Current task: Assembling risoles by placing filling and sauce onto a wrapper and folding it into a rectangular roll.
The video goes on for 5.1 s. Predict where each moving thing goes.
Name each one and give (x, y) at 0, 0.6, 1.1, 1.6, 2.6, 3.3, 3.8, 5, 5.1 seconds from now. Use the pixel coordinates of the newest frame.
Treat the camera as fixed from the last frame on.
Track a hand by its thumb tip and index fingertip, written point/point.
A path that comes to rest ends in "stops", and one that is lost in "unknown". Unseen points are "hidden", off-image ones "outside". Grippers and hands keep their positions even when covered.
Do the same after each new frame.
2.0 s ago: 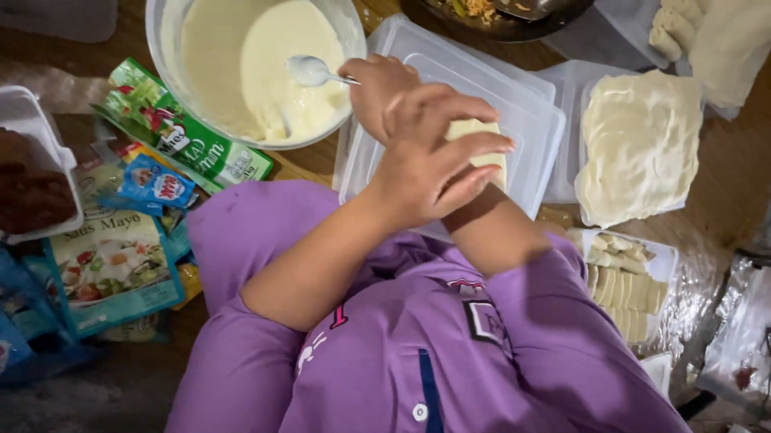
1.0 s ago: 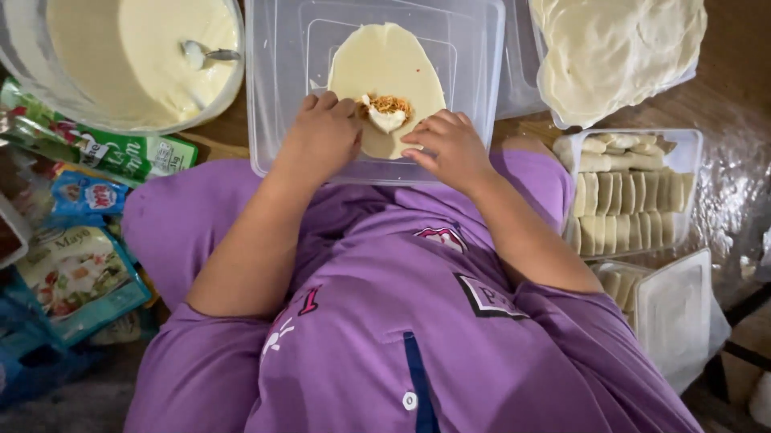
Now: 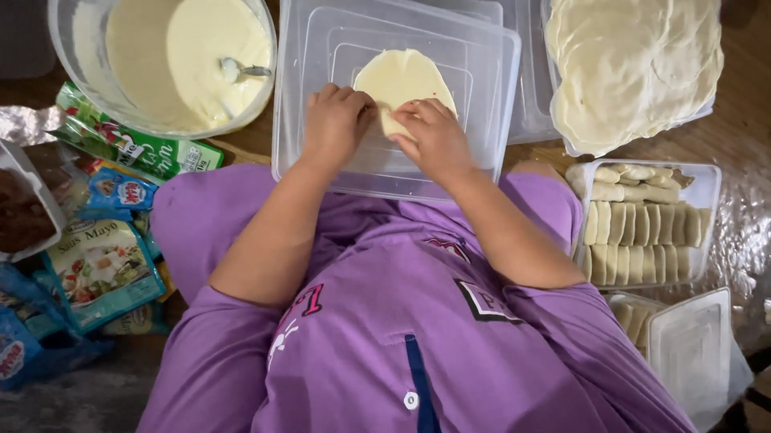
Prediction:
pale risole wrapper with filling: (404, 94) (400, 93) (402, 95) (418, 100) (405, 98) (408, 89) (410, 70) (418, 73) (419, 73)
left hand: (371, 114)/(368, 110) (359, 116)/(354, 108) (360, 125)/(358, 119) (405, 159)/(409, 125) (387, 144)/(391, 118) (393, 122)/(386, 104) (392, 80)/(387, 64) (395, 63)/(390, 56) (402, 66)/(402, 53)
right hand: (395, 134)/(397, 120) (384, 140)/(383, 114) (385, 147)/(378, 124) (457, 150)/(457, 139) (405, 148)/(407, 116) (419, 125)/(421, 110) (430, 86)/(424, 75) (430, 90)/(434, 58) (427, 90)/(431, 53)

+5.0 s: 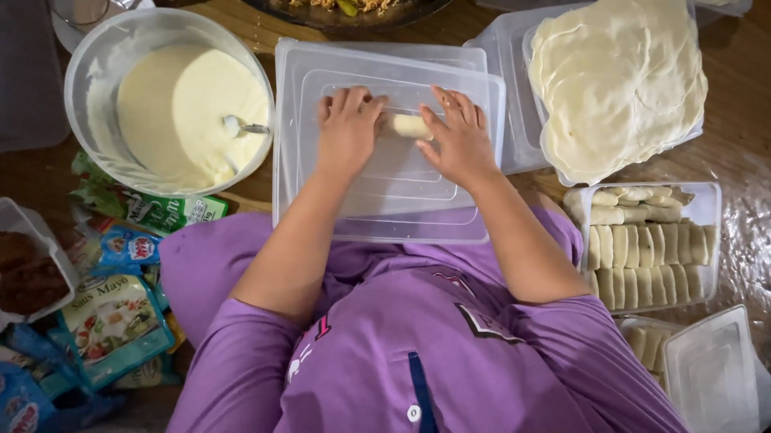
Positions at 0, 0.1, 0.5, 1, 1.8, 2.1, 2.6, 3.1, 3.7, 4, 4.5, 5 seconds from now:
pale risole wrapper with filling: (408, 125) (409, 125) (414, 153) (448, 171) (686, 260) (637, 213) (608, 205) stops
thin round pale risole wrapper: hidden hidden hidden hidden hidden hidden (608, 140) (600, 132) (594, 139) (631, 147) (661, 321) (445, 284)
left hand: (386, 119)/(380, 113) (393, 123)/(392, 110) (378, 133)/(436, 138) (400, 183)/(479, 160) (314, 220)/(307, 205) (284, 219)/(277, 207) (264, 210)/(268, 199) (258, 206)/(260, 200) (266, 209)/(266, 198) (269, 211)/(270, 206) (428, 262)/(433, 239) (428, 287)/(425, 277)
right hand: (421, 141)/(422, 112) (418, 140)/(419, 107) (417, 165)/(425, 117) (459, 231)/(489, 163) (720, 250)/(743, 239) (653, 229)/(653, 211) (651, 186)/(648, 173) (584, 99)/(589, 110) (598, 139)/(595, 127) (649, 181)/(646, 178) (700, 301)/(695, 281) (487, 310)/(484, 298)

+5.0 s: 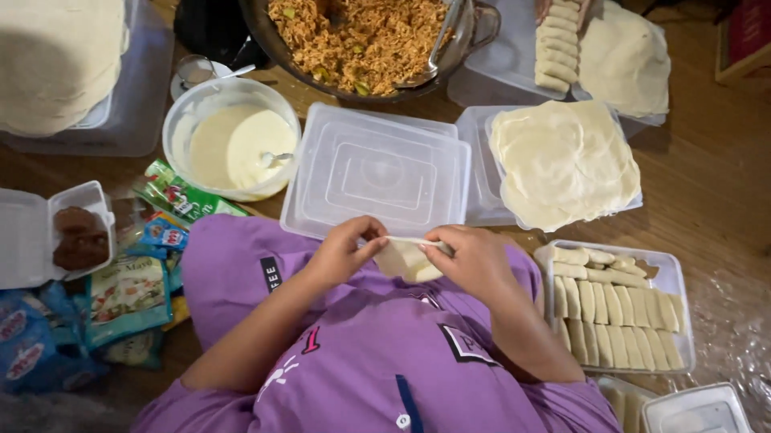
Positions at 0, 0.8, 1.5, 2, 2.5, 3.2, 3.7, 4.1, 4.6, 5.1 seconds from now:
thin round pale risole wrapper: (407, 259) (394, 235) (382, 192) (391, 212) (382, 189) (376, 187) stops
left hand: (389, 243)/(388, 237) (371, 202)/(371, 199) (369, 223)/(366, 219) (366, 168)/(368, 170) (373, 228)/(371, 224) (313, 117)/(314, 111) (278, 108)/(278, 101) (290, 113)/(292, 105) (285, 112)/(286, 106) (293, 110)/(294, 106)
right hand: (426, 250)/(425, 243) (421, 216)/(425, 215) (409, 227)/(410, 224) (427, 183)/(425, 184) (412, 228)/(412, 220) (414, 133)/(420, 119) (289, 41)/(287, 20) (288, 39)/(293, 27) (297, 46)/(298, 33) (326, 47)/(332, 44)

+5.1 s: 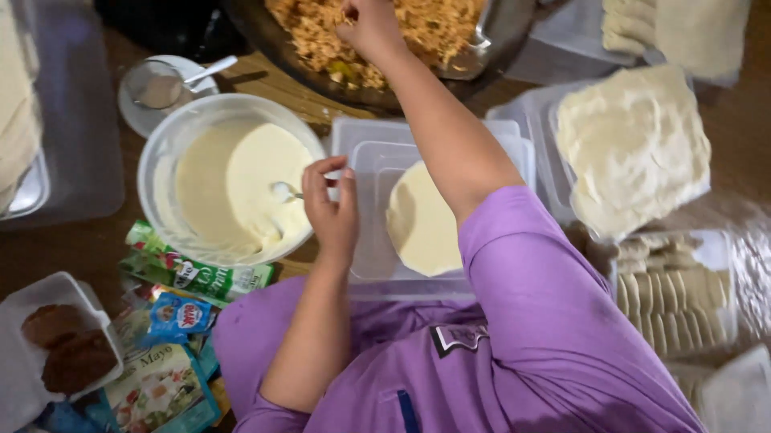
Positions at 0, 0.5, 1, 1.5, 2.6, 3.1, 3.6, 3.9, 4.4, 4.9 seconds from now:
pinch of orange shredded filling: (349, 17) (460, 224) (452, 238) (442, 238) (445, 243) (462, 244) (438, 246) (438, 246) (437, 244) (450, 245)
left hand: (344, 174)/(343, 166) (410, 208)/(409, 195) (440, 249)/(428, 244) (435, 245)/(423, 247) (431, 251)/(433, 249) (445, 247)/(442, 240) (415, 222)/(410, 217) (417, 227)/(415, 218) (418, 228)/(416, 220) (440, 249)/(440, 240)
right hand: (341, 28)/(354, 25) (462, 227)/(456, 219) (458, 244)/(453, 234) (447, 246)/(440, 231) (462, 245)/(453, 240) (481, 246)/(471, 238) (463, 159)/(465, 152) (458, 245)/(460, 237) (461, 242)/(459, 238) (466, 232)/(464, 229)

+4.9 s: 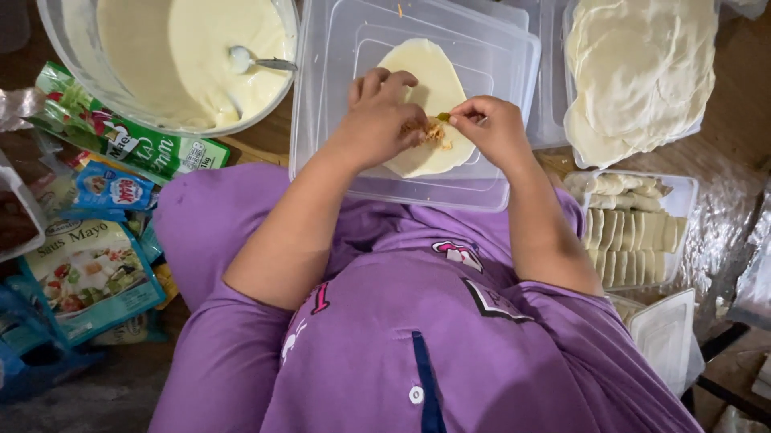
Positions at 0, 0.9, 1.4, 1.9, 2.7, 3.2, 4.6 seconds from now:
small metal spoon: (259, 61) (259, 61) (259, 61) (259, 61) (218, 98) (192, 108) (221, 56)
pinch of orange shredded filling: (431, 131) (415, 131) stops
left hand: (419, 135)/(420, 127) (379, 91)/(374, 76) (394, 123)/(386, 106) (390, 151)/(381, 127) (366, 154)/(368, 150) (375, 149)/(375, 148) (371, 118)/(365, 102)
right hand: (451, 119)/(449, 117) (419, 55)/(423, 63) (439, 149)/(434, 132) (308, 31)/(303, 21) (238, 85)/(242, 93) (218, 100)/(216, 99) (259, 45)/(264, 54)

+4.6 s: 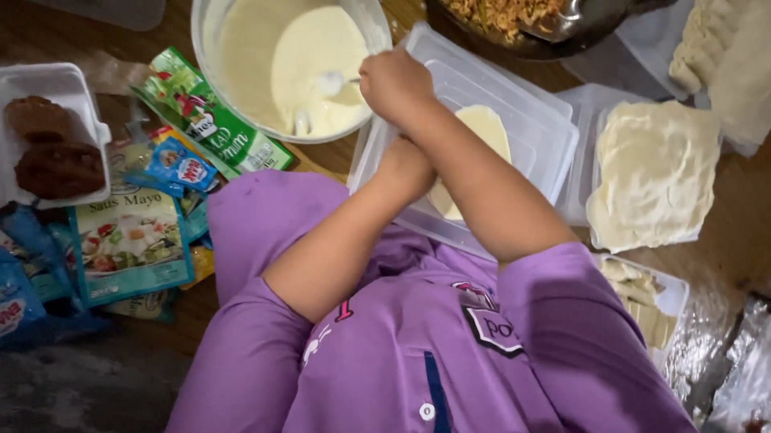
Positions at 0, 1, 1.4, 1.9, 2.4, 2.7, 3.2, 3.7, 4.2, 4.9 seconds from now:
thin round pale risole wrapper: (477, 147) (479, 167) (481, 152) (483, 154) (483, 156) (488, 157) (491, 153) (486, 152) (494, 143) (484, 153)
small metal spoon: (340, 82) (356, 101) stops
left hand: (440, 161)/(437, 147) (453, 222)/(449, 207) (459, 174)/(459, 166) (458, 177)/(456, 175) (438, 177)/(434, 179) (468, 182)/(471, 181) (475, 199)/(481, 183) (469, 197)/(474, 178) (486, 177)/(482, 161) (477, 208)/(502, 181)
right hand: (377, 81)/(375, 89) (489, 218)/(495, 215) (504, 183)/(500, 180) (467, 198)/(472, 177) (464, 196)/(461, 180) (519, 218)/(527, 204) (501, 201)/(503, 198) (487, 199)/(492, 187) (509, 179)/(509, 173) (507, 160)/(507, 158)

